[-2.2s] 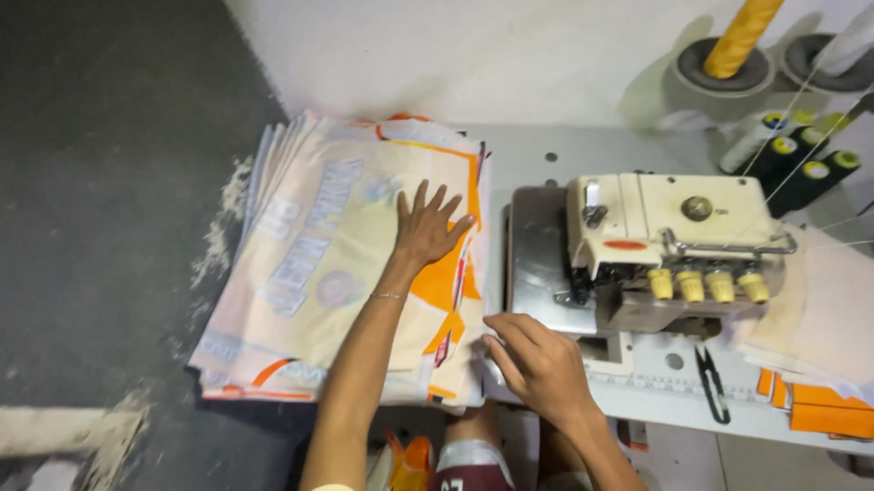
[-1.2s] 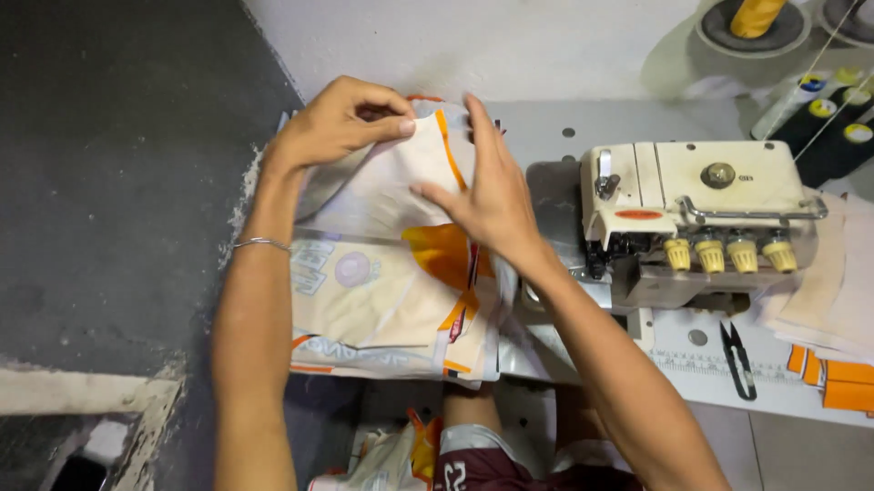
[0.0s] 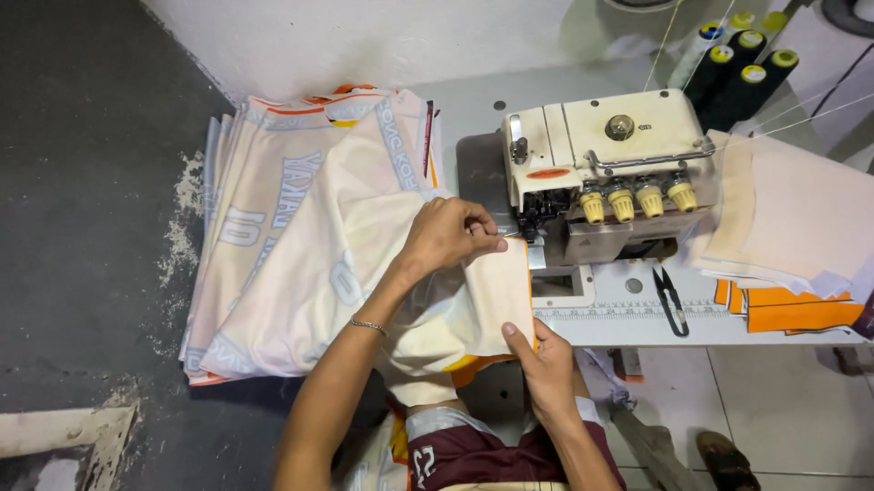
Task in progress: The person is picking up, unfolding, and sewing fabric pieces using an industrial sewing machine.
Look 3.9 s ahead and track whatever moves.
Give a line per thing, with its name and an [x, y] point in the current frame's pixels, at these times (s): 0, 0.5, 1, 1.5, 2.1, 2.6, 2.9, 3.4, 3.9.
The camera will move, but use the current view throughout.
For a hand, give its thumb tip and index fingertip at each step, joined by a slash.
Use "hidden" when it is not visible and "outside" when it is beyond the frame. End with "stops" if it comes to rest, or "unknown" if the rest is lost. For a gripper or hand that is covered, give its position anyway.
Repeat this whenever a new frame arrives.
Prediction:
left hand: [507, 246]/[491, 237] [518, 246]/[500, 226] [523, 238]/[499, 214] [513, 275]/[512, 259] [521, 300]/[513, 264] [524, 298]/[514, 249] [519, 266]/[506, 220] [519, 281]/[512, 240] [517, 252]/[504, 207]
right hand: [507, 326]/[503, 312] [515, 336]/[517, 317] [518, 326]/[519, 309] [526, 331]/[521, 324] [522, 332]/[521, 334] [524, 318]/[518, 314] [522, 288]/[516, 286] [512, 298]/[512, 290] [509, 295]/[510, 287]

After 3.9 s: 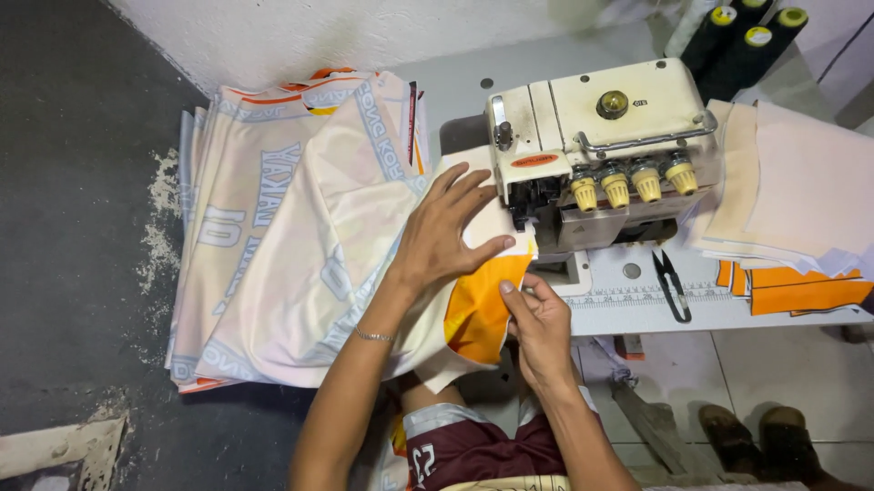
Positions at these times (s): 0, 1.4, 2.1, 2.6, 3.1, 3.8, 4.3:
cream and orange jersey: [352, 256] [372, 260] [364, 256] [370, 251] stops
left hand: [512, 241]/[497, 193] [464, 168]/[466, 126] [476, 236]/[477, 204] [472, 226]/[473, 190] [485, 235]/[491, 203] [490, 211]/[494, 183] [513, 270]/[505, 250]
right hand: [506, 285]/[506, 277] [540, 306]/[529, 337] [500, 314]/[513, 299] [515, 336]/[532, 322] [516, 355]/[518, 350] [526, 332]/[538, 329] [526, 334]/[541, 310]

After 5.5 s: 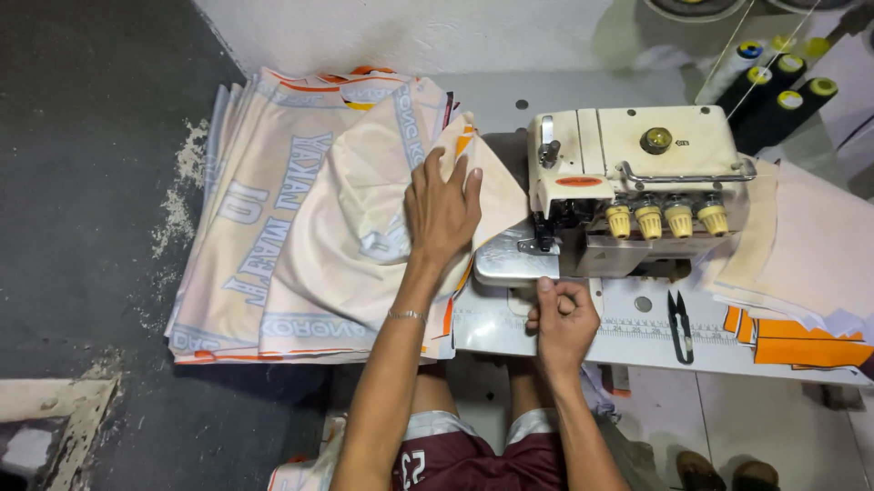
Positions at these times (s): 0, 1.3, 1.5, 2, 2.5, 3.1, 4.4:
cream and orange jersey: [371, 229] [410, 268] [410, 276] [508, 338] [592, 389] [493, 453] [493, 453]
cream and orange jersey: [280, 198] [280, 198] [280, 198] [280, 198] [280, 198] [280, 198] [313, 209]
left hand: [477, 174]/[466, 161] [514, 310]/[522, 290] [464, 298]/[474, 288] [509, 389]/[495, 260] [339, 425]/[346, 369] [441, 193]/[440, 171] [139, 8]/outside
right hand: [544, 280]/[551, 288] [579, 285]/[574, 282] [606, 428]/[587, 416] [696, 398]/[665, 382] [832, 319]/[800, 372] [564, 355]/[554, 329] [489, 361]/[484, 349]

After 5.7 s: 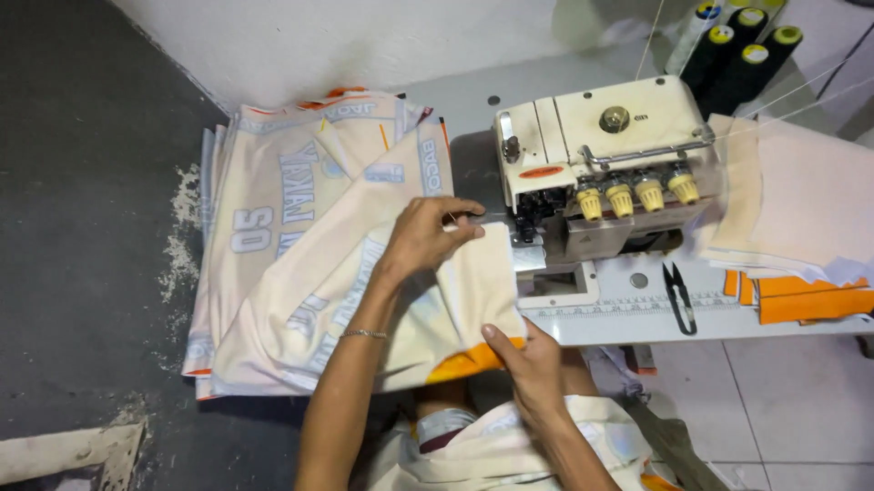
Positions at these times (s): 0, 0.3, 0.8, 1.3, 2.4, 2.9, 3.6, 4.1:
left hand: [481, 231]/[482, 209] [492, 240]/[480, 212] [516, 241]/[498, 199] [513, 234]/[494, 199] [526, 297]/[513, 247] [518, 246]/[498, 181] [465, 186]/[454, 155] [461, 214]/[459, 206]
right hand: [486, 329]/[488, 315] [501, 338]/[504, 324] [516, 344]/[519, 323] [535, 339]/[535, 325] [518, 321]/[518, 301] [496, 301]/[495, 292] [499, 364]/[502, 356] [521, 287]/[528, 303]

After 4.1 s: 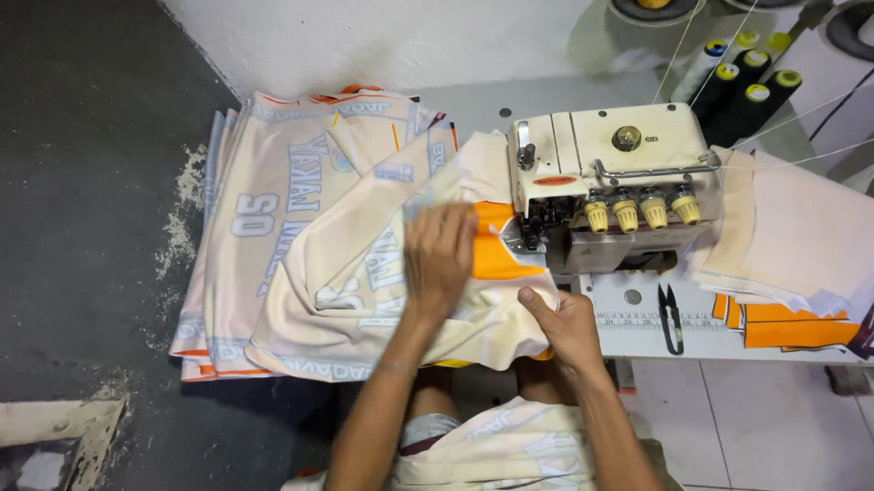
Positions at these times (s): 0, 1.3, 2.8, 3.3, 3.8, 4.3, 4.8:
left hand: [476, 216]/[474, 210] [487, 261]/[489, 228] [498, 240]/[498, 206] [521, 288]/[517, 274] [519, 245]/[510, 219] [498, 184]/[501, 159] [510, 326]/[483, 314]
right hand: [525, 295]/[530, 311] [520, 355]/[543, 330] [529, 348]/[554, 330] [530, 354]/[558, 336] [532, 296]/[560, 278] [532, 269]/[549, 268] [514, 284]/[500, 301]

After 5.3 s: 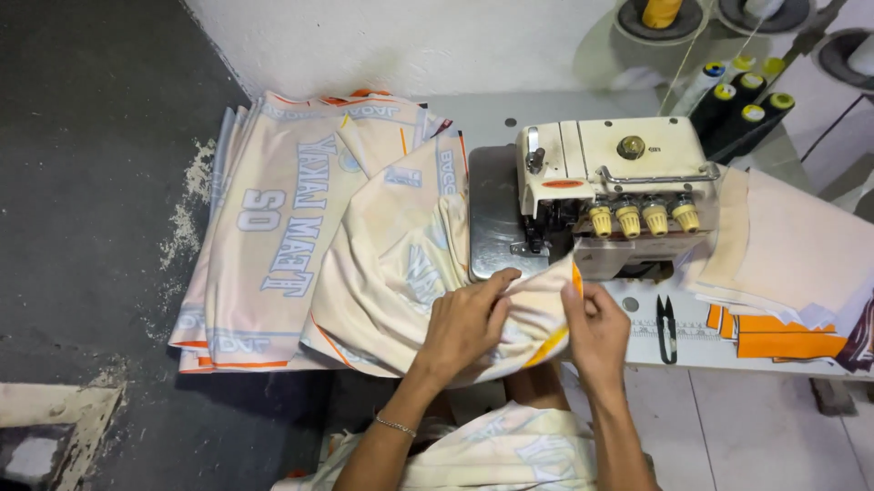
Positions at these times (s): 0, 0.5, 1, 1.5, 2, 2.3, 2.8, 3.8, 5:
cream and orange jersey: [417, 280] [406, 267] [420, 284] [435, 305] [501, 459] [476, 432] stops
cream and orange jersey: [311, 207] [311, 207] [311, 207] [311, 207] [311, 207] [311, 207] [311, 207] [368, 219] [361, 256]
black thread snips: [666, 330] [670, 315] [603, 313] stops
left hand: [505, 302]/[514, 272] [352, 290]/[357, 253] [512, 280]/[537, 263] [446, 318]/[480, 264] outside/[377, 400] [425, 261]/[418, 235] [396, 140]/[391, 129] [391, 121]/[393, 115] [461, 225]/[465, 195]
right hand: [567, 288]/[560, 295] [666, 325]/[678, 314] [622, 316]/[621, 304] [539, 324]/[538, 283] [687, 450]/[666, 427] [605, 377]/[599, 347] [472, 328]/[475, 330] [470, 331]/[475, 331] [436, 258]/[436, 247]

